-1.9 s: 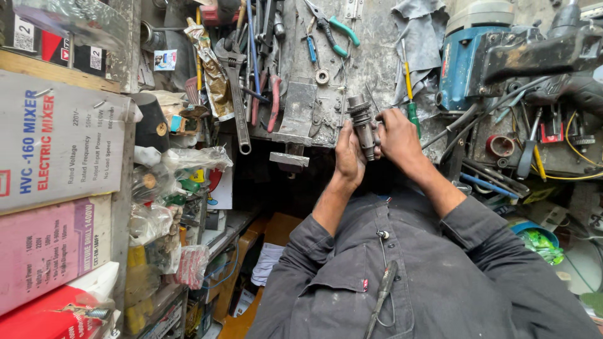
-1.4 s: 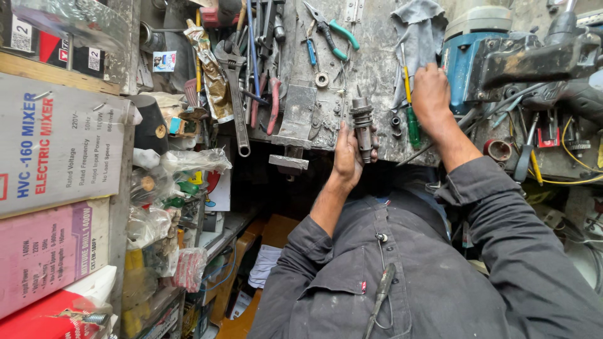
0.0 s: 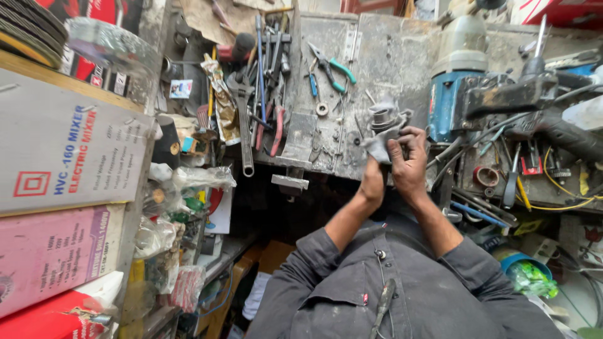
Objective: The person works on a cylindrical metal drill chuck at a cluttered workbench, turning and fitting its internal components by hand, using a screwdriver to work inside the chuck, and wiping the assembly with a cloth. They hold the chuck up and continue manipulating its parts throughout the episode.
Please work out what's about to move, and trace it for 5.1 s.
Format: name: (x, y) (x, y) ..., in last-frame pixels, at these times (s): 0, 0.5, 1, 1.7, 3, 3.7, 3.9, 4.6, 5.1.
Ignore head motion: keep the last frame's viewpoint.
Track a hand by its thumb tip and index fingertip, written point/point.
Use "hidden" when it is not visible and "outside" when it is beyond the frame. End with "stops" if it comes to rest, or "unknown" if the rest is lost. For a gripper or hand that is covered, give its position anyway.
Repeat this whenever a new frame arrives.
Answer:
cylindrical metal drill chuck: (383, 124) (424, 116) (415, 121) (456, 127) (385, 147) (395, 141) (397, 160) hidden hidden
grey cloth rag: (384, 141) (394, 128) (402, 130) (405, 133) (411, 148) (427, 155) (413, 159) (401, 160) (399, 160)
left hand: (373, 144)/(395, 136) (390, 133)/(381, 119) (415, 136)/(403, 109) (437, 174)/(423, 133) (368, 134)/(392, 130) (403, 154)/(405, 135) (411, 174)/(407, 151) (393, 157)/(390, 145) (392, 155)/(392, 140)
right hand: (388, 140)/(394, 142) (411, 121)/(417, 107) (435, 113)/(409, 104) (499, 116)/(445, 115) (408, 137)/(416, 133) (461, 130)/(457, 125) (424, 142)/(420, 136) (409, 137)/(409, 135) (411, 132)/(408, 131)

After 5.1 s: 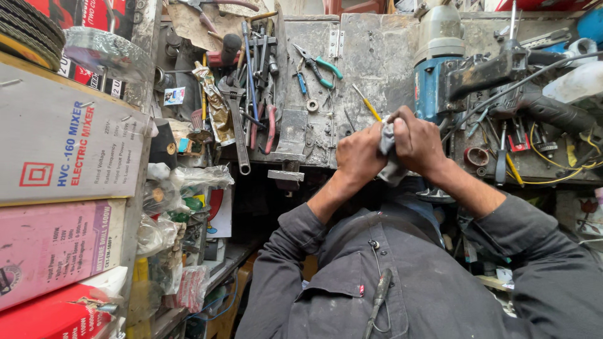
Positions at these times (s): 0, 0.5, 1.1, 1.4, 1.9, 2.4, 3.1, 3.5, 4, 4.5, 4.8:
cylindrical metal drill chuck: hidden hidden (382, 152) (383, 156) hidden hidden hidden (384, 123) (371, 128) (380, 135) (380, 128)
grey cloth rag: (389, 149) (398, 152) (392, 154) (392, 158) (392, 149) (390, 140) (385, 143) (395, 159) (420, 104) (377, 114) (387, 109)
left hand: (383, 144)/(381, 130) (385, 152)/(383, 146) (394, 166)/(385, 154) (393, 171)/(385, 158) (384, 153)/(380, 139) (386, 147)/(377, 139) (387, 154)/(383, 143) (367, 126)/(368, 120) (389, 138)/(382, 133) (384, 134)/(374, 130) (389, 140)/(380, 125)
right hand: (398, 120)/(396, 121) (404, 137)/(405, 128) (395, 148)/(397, 134) (395, 159)/(398, 141) (399, 123)/(400, 118) (396, 130)/(399, 118) (388, 140)/(390, 124) (396, 92)/(388, 102) (464, 75)/(443, 70) (378, 122)/(391, 108) (428, 102)/(398, 97)

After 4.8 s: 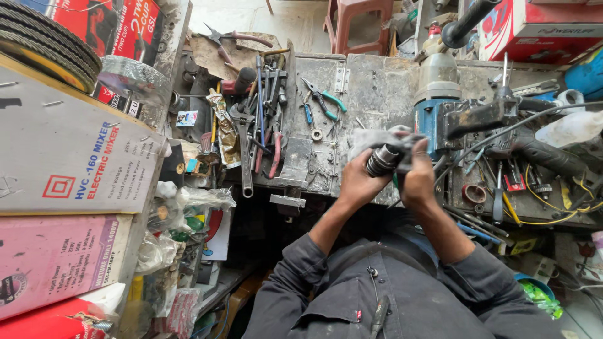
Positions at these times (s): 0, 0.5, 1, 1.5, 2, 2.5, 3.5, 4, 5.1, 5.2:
cylindrical metal drill chuck: (382, 161) (389, 156) (396, 151) (404, 146) (398, 158) (392, 170) (379, 180) (394, 159) (376, 136) (385, 139)
grey cloth rag: (388, 143) (375, 150) (374, 167) (373, 143) (370, 150) (395, 143) (397, 183) (423, 213) (363, 172) (380, 161)
left hand: (390, 173)/(381, 158) (382, 163)/(377, 151) (393, 192)/(403, 177) (387, 161)/(381, 151) (399, 167)/(399, 155) (402, 189)/(408, 172) (373, 190)/(381, 174) (378, 147)/(375, 151) (352, 131)/(387, 127) (355, 141)/(382, 131)
right hand: (427, 140)/(399, 133) (380, 153)/(390, 138) (384, 182)/(381, 172) (391, 147)/(389, 145) (382, 150)/(382, 146) (442, 128)/(410, 129) (410, 223)/(415, 212) (421, 195)/(411, 190) (377, 157)/(373, 146) (378, 148)/(402, 135)

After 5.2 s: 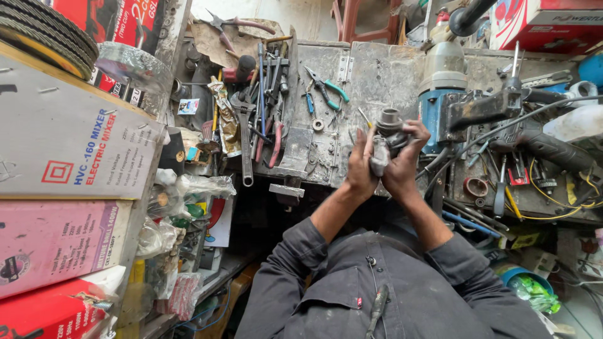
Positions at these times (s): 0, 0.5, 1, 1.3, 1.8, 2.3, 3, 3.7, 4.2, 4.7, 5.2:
cylindrical metal drill chuck: (388, 130) (413, 135) (400, 139) (392, 150) (399, 162) (388, 152) (376, 152) hidden hidden hidden (405, 151)
grey cloth rag: (383, 153) (400, 149) (404, 162) (398, 169) (392, 184) (416, 145) (446, 154) (392, 149) (388, 184) (423, 154) (420, 146)
left hand: (358, 132)/(386, 122) (385, 157)/(374, 138) (401, 138)/(395, 123) (407, 149)/(391, 132) (399, 140)/(394, 140) (383, 126)/(382, 131) (349, 122)/(358, 136) (391, 147)/(385, 148) (405, 167)/(404, 154) (413, 148)/(402, 151) (421, 153)/(400, 142)
right hand: (380, 139)/(406, 126) (440, 126)/(409, 126) (402, 162)/(414, 121) (387, 173)/(409, 135) (385, 174)/(393, 168) (385, 160)/(401, 151) (494, 140)/(455, 130) (389, 166)/(397, 155) (392, 179)/(391, 170) (392, 163)/(396, 157) (399, 159)/(407, 147)

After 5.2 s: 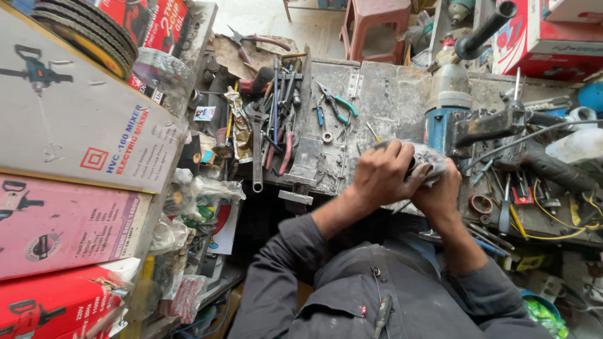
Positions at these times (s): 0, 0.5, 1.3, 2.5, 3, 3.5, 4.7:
cylindrical metal drill chuck: (412, 166) (410, 174) (406, 186) (426, 173) (436, 160) (440, 172) (311, 146)
grey cloth rag: (426, 162) (412, 195) (440, 176) (421, 184) (428, 182) (426, 198) (319, 158)
left hand: (428, 167)/(407, 156) (423, 182)/(414, 176) (387, 152)/(388, 162) (416, 181)/(416, 170) (426, 182)/(422, 157) (429, 191)/(437, 179) (321, 165)/(311, 145)
right hand: (405, 174)/(412, 162) (397, 203)/(393, 190) (433, 187)/(415, 163) (434, 175)/(425, 160) (460, 164)/(428, 148) (458, 167)/(426, 167) (323, 123)/(335, 125)

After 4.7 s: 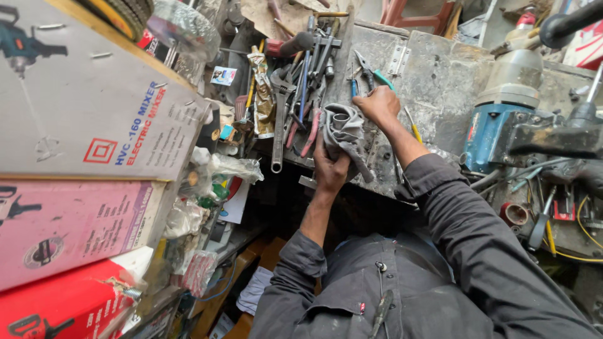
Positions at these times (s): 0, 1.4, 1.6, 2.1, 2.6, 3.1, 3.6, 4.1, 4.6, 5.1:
cylindrical metal drill chuck: (339, 122) (328, 120) (332, 124) (340, 131) (347, 138) (353, 145) (368, 146) hidden hidden hidden
grey cloth rag: (346, 137) (334, 138) (338, 140) (343, 164) (359, 179) (362, 158) (375, 164) (363, 164) (349, 171) (351, 173)
small blue screwdriver: (354, 87) (376, 103) stops
left hand: (347, 146)/(338, 122) (337, 147)/(330, 122) (338, 146)/(329, 120) (340, 148)/(351, 155) (355, 178)/(376, 160) (360, 163)/(364, 150) (381, 175)/(375, 152) (356, 155)/(363, 145) (351, 162)/(370, 164) (353, 165)/(371, 178)
right hand: (353, 96)/(366, 99) outside outside (571, 215)/(529, 201) (369, 188)/(386, 157) (368, 202)/(371, 178) (372, 184)/(374, 169) (373, 198)/(371, 182) (416, 180)/(412, 175) (422, 181)/(416, 178)

